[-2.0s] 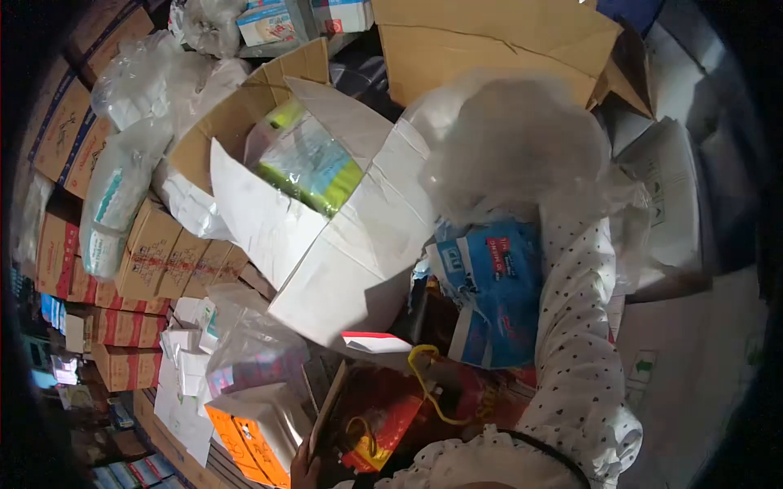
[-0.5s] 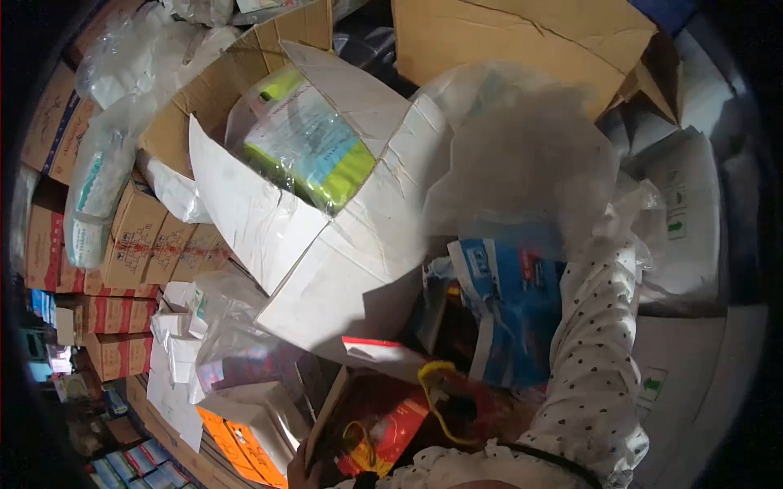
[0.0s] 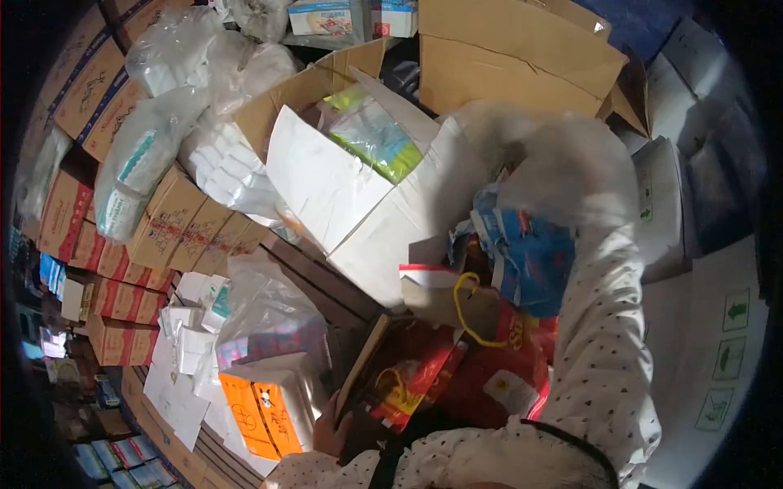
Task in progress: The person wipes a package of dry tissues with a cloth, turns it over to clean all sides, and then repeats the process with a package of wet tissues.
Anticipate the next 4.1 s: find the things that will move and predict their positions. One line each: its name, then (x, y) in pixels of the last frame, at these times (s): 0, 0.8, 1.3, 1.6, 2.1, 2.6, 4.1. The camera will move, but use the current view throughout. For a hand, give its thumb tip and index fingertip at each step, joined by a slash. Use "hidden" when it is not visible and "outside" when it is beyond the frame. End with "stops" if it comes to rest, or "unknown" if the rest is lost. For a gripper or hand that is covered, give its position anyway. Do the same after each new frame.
teal and white Caysi tissue pack: hidden (589, 439) outside outside outside (382, 479) (377, 483)
blue-gray cloth: hidden (585, 449) outside outside outside outside outside
left hand: (351, 416)/(337, 393) (346, 420)/(328, 394) outside outside/(334, 486) outside outside/(321, 479) outside/(317, 480)

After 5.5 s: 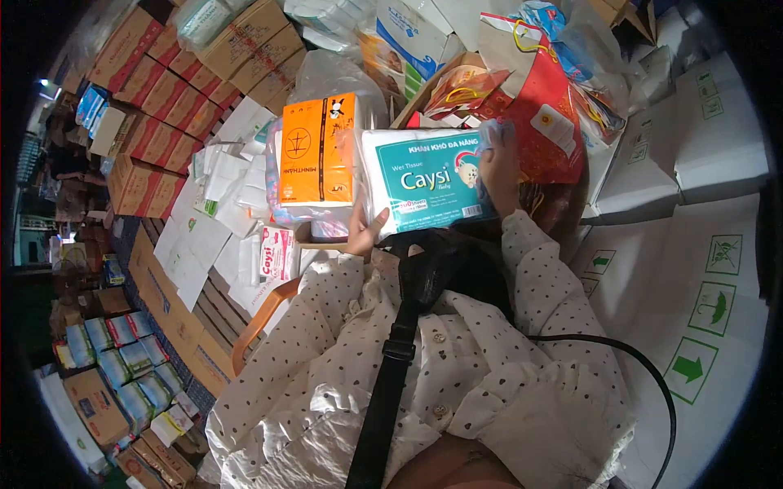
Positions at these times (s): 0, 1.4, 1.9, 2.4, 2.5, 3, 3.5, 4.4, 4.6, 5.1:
teal and white Caysi tissue pack: (434, 178) (438, 178) (436, 175) (435, 180) (438, 178) (419, 148) (419, 145) (409, 137) (408, 137) (390, 151)
blue-gray cloth: (492, 137) (389, 232) (380, 197) (441, 143) (404, 159) (418, 151) (391, 145) (332, 186) (328, 193) (463, 119)
left hand: (388, 210)/(370, 181) (357, 211)/(370, 202) (359, 208)/(369, 196) (370, 198)/(379, 194) (380, 196)/(389, 198) (354, 180)/(366, 178) (352, 178)/(371, 172) (327, 200)/(343, 188) (312, 200)/(333, 187) (333, 192)/(353, 184)
right hand: (490, 146)/(490, 124) (412, 236)/(387, 235) (403, 213)/(368, 208) (445, 164)/(427, 139) (415, 177)/(390, 158) (428, 168)/(417, 154) (401, 163)/(392, 151) (344, 198)/(334, 192) (342, 201)/(330, 195) (470, 85)/(465, 79)

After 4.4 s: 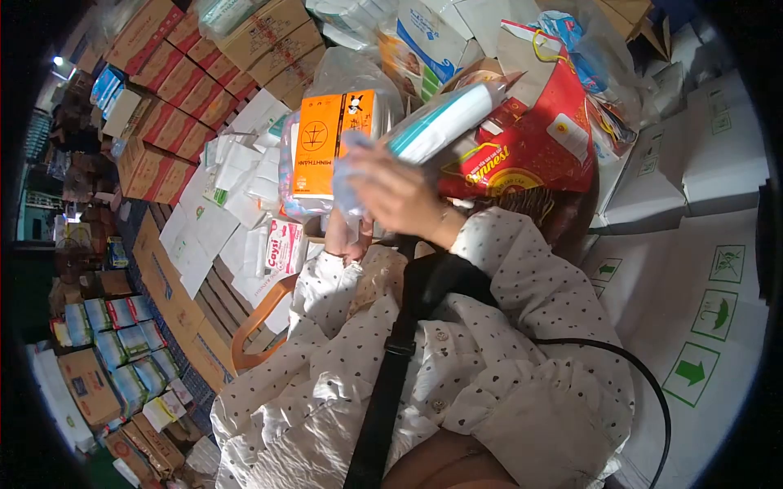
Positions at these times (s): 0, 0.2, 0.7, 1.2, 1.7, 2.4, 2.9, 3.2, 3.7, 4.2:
teal and white Caysi tissue pack: (428, 134) (427, 135) (409, 146) (424, 149) (411, 181) (412, 187) (426, 180) (416, 187) stops
blue-gray cloth: (352, 175) (347, 182) (481, 121) (385, 184) (477, 163) (442, 150) (347, 178) (410, 149) (408, 155) (405, 142)
left hand: (343, 191)/(360, 181) (328, 190)/(349, 179) (351, 182)/(370, 177) (358, 199)/(377, 195) (370, 212)/(378, 215) (369, 219)/(372, 224) (373, 218)/(374, 224) (370, 219)/(376, 219) (374, 218)/(377, 217) (371, 219)/(373, 227)
right hand: (363, 187)/(353, 181) (361, 190)/(349, 184) (490, 88)/(485, 82) (396, 200)/(377, 194) (462, 155)/(457, 139) (441, 169)/(429, 148) (358, 195)/(337, 186) (414, 165)/(398, 146) (408, 170)/(396, 147) (412, 153)/(397, 139)

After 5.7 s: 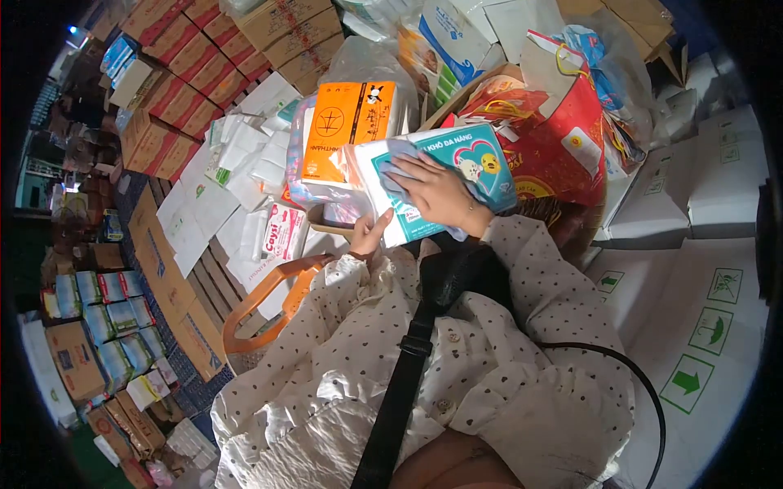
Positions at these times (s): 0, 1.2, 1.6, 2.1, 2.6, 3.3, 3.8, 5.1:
teal and white Caysi tissue pack: (436, 181) (431, 155) (417, 148) (426, 153) (423, 160) (443, 146) (426, 160) (428, 164)
blue-gray cloth: (404, 171) (494, 112) (419, 145) (437, 128) (439, 134) (386, 188) (478, 130) (457, 158)
left hand: (387, 213)/(389, 217) (409, 166)/(391, 132) (385, 193)/(362, 160) (402, 190)/(381, 158) (390, 207)/(371, 180) (393, 198)/(376, 172) (393, 210)/(375, 185) (384, 219)/(374, 192)
right hand: (413, 189)/(388, 174) (502, 109)/(499, 90) (423, 130)/(420, 121) (450, 119)/(443, 112) (448, 126)/(442, 118) (392, 186)/(380, 174) (472, 98)/(469, 93) (455, 125)/(449, 120)

